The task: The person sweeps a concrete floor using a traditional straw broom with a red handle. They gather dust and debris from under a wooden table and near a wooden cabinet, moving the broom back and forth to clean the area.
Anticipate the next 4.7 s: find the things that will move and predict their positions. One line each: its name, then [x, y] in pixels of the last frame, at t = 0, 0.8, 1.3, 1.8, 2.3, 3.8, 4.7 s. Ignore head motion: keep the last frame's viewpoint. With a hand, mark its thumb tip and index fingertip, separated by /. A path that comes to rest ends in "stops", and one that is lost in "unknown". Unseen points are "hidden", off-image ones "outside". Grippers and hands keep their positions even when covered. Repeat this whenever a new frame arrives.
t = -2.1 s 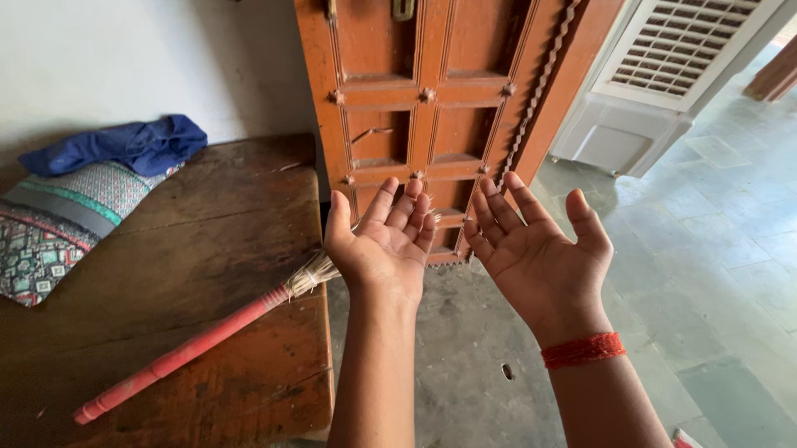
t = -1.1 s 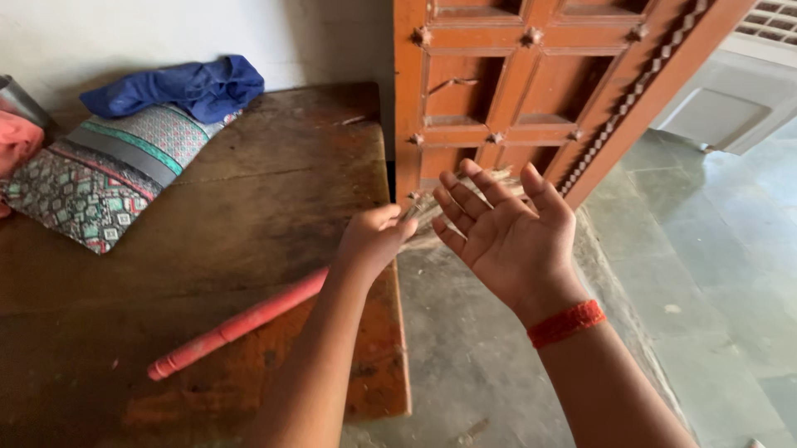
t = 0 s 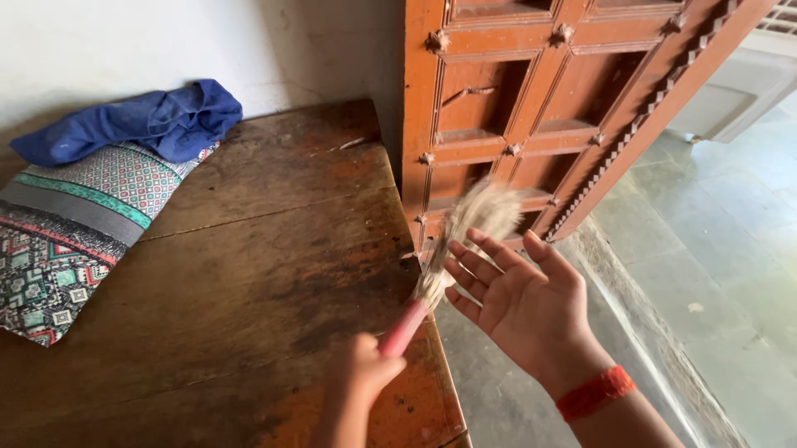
straw broom with red handle: [407, 324] [597, 276] [707, 270] [693, 284] [637, 266] [536, 295] [558, 301]
left hand: [395, 366]/[380, 362] [573, 270]/[548, 291] [672, 292]/[658, 311] [739, 378]/[714, 381] [693, 347]/[681, 345] [599, 386]/[586, 378] [604, 360]/[598, 363]
right hand: [526, 234]/[465, 232] [645, 377]/[626, 377] [669, 285]/[644, 303] [654, 315]/[652, 327] [611, 300]/[615, 310] [545, 350]/[537, 339] [555, 336]/[554, 339]

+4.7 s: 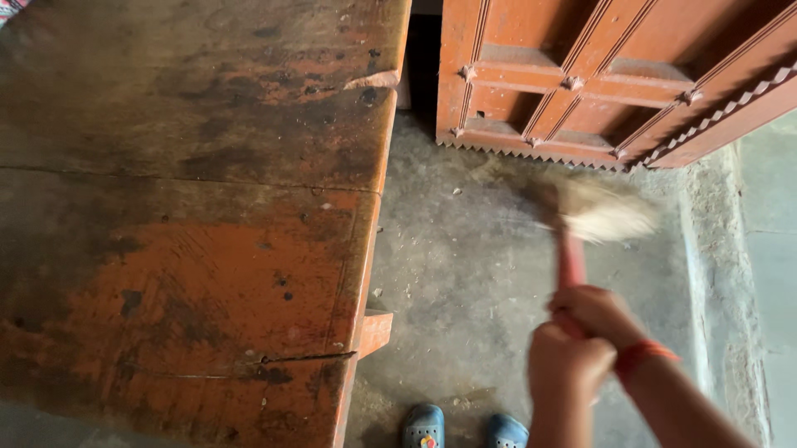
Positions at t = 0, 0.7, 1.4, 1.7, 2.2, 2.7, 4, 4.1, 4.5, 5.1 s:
straw broom with red handle: [569, 255] [640, 233] [536, 231] [536, 273] [441, 248] [458, 313] [626, 318] [611, 311] [532, 324] [588, 321]
left hand: [595, 351]/[588, 351] [726, 380]/[650, 327] [666, 409]/[569, 332] [608, 388]/[606, 385] [537, 402]/[534, 379] [486, 414]/[496, 436] outside/[637, 426] outside/[621, 424] outside/[555, 413] outside/[583, 424]
right hand: [552, 302]/[551, 305] [690, 328]/[691, 296] [607, 404]/[605, 381] [541, 324]/[549, 336] [462, 339]/[462, 328] [447, 371]/[454, 374] [605, 361]/[599, 368] [588, 360]/[587, 365] [530, 355]/[519, 359] [568, 365]/[569, 368]

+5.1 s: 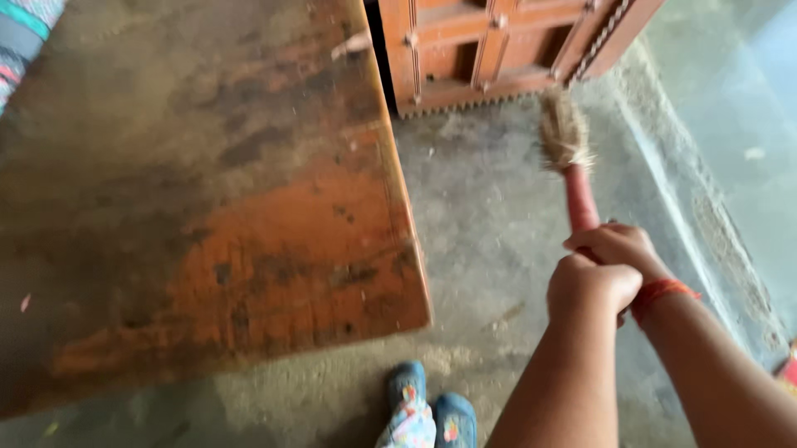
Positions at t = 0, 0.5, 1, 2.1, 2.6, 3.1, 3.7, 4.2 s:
straw broom with red handle: [579, 190] [567, 228] [609, 220] [549, 336] [451, 346] [526, 407] [423, 422] [466, 430]
left hand: [633, 277]/[602, 265] [596, 303]/[569, 290] [673, 321]/[635, 299] [591, 442]/[559, 399] outside/[482, 425] outside outside outside
right hand: [575, 236]/[577, 241] [555, 261]/[552, 267] [587, 275]/[587, 278] [545, 360]/[547, 362] [461, 387]/[464, 390] [505, 417]/[508, 417] outside [451, 441]/[452, 436]

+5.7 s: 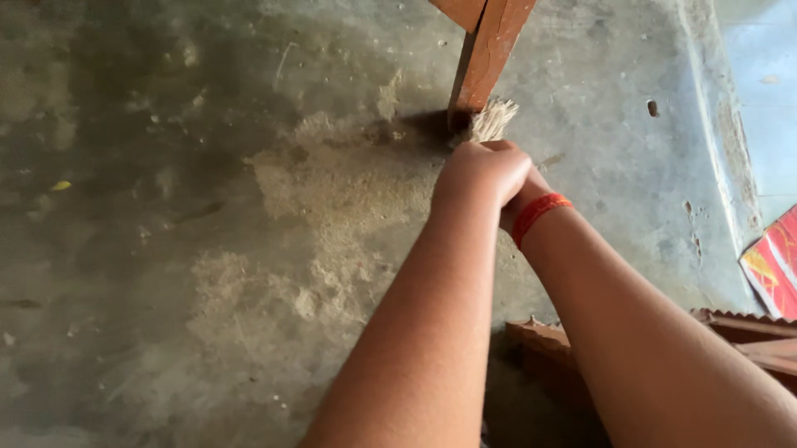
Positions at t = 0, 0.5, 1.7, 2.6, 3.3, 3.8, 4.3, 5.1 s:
straw broom with red handle: [484, 134] [475, 166] [371, 158] [335, 148] [383, 150] [346, 129] [388, 136] [368, 157]
left hand: [506, 154]/[486, 160] [458, 206]/[457, 216] [390, 253]/[391, 238] [362, 242]/[367, 235] [389, 261]/[390, 254] [392, 250]/[396, 252] [400, 208]/[394, 194] [383, 213]/[382, 214]
right hand: [483, 156]/[470, 147] [450, 179]/[440, 191] [364, 218]/[368, 222] [341, 218]/[352, 207] [379, 224]/[388, 219] [360, 213]/[369, 195] [383, 174]/[385, 173] [363, 191]/[368, 193]

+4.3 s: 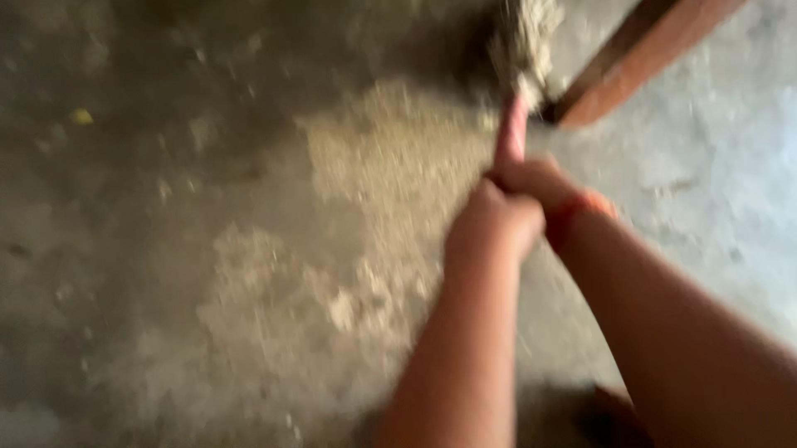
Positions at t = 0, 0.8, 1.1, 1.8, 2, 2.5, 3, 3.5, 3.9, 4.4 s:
straw broom with red handle: [513, 118] [478, 142] [393, 128] [467, 165] [370, 155] [488, 109] [316, 173] [262, 53] [419, 111] [287, 89]
left hand: [520, 220]/[501, 199] [492, 221]/[478, 221] [445, 237]/[438, 228] [451, 236]/[443, 239] [474, 235]/[462, 236] [546, 229]/[521, 225] [327, 285]/[335, 267] [289, 230]/[306, 220] [355, 209]/[361, 202] [280, 231]/[300, 227]
right hand: [489, 168]/[486, 169] [456, 186]/[458, 190] [399, 198]/[406, 204] [434, 222]/[438, 228] [355, 233]/[363, 240] [455, 196]/[458, 203] [263, 220]/[283, 222] [276, 154]/[302, 156] [395, 137]/[411, 144] [292, 176]/[313, 172]

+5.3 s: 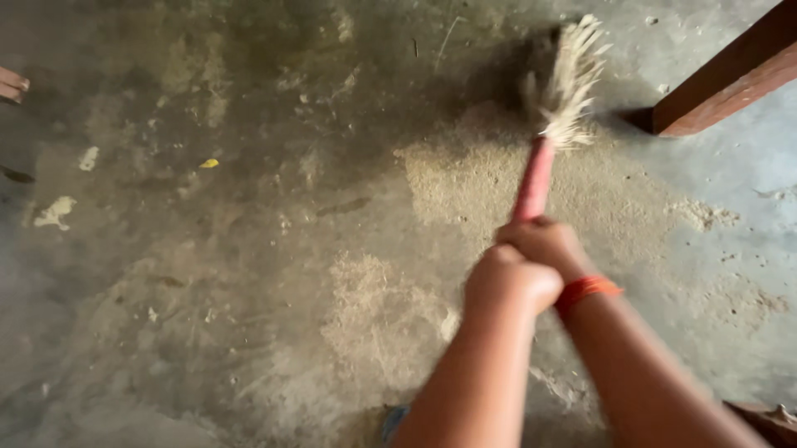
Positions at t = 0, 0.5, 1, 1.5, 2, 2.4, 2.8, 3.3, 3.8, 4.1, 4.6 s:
straw broom with red handle: [538, 165] [481, 137] [627, 98] [442, 107] [449, 80] [511, 93] [525, 104] [537, 88] [505, 68] [455, 39] [534, 3]
left hand: [539, 281]/[530, 278] [542, 275]/[538, 281] [625, 203]/[611, 213] [470, 230]/[472, 245] [475, 204]/[471, 208] [512, 193]/[503, 198] [527, 204]/[516, 215] [521, 200]/[516, 210] [500, 170]/[495, 185] [483, 147]/[481, 154] [508, 113]/[505, 116]
right hand: [500, 233]/[508, 230] [482, 218]/[488, 209] [596, 154]/[598, 159] [437, 190]/[443, 182] [442, 151]/[452, 147] [490, 137]/[493, 152] [503, 163]/[505, 174] [505, 164]/[513, 166] [481, 142]/[495, 139] [451, 121]/[463, 113] [503, 68]/[512, 72]

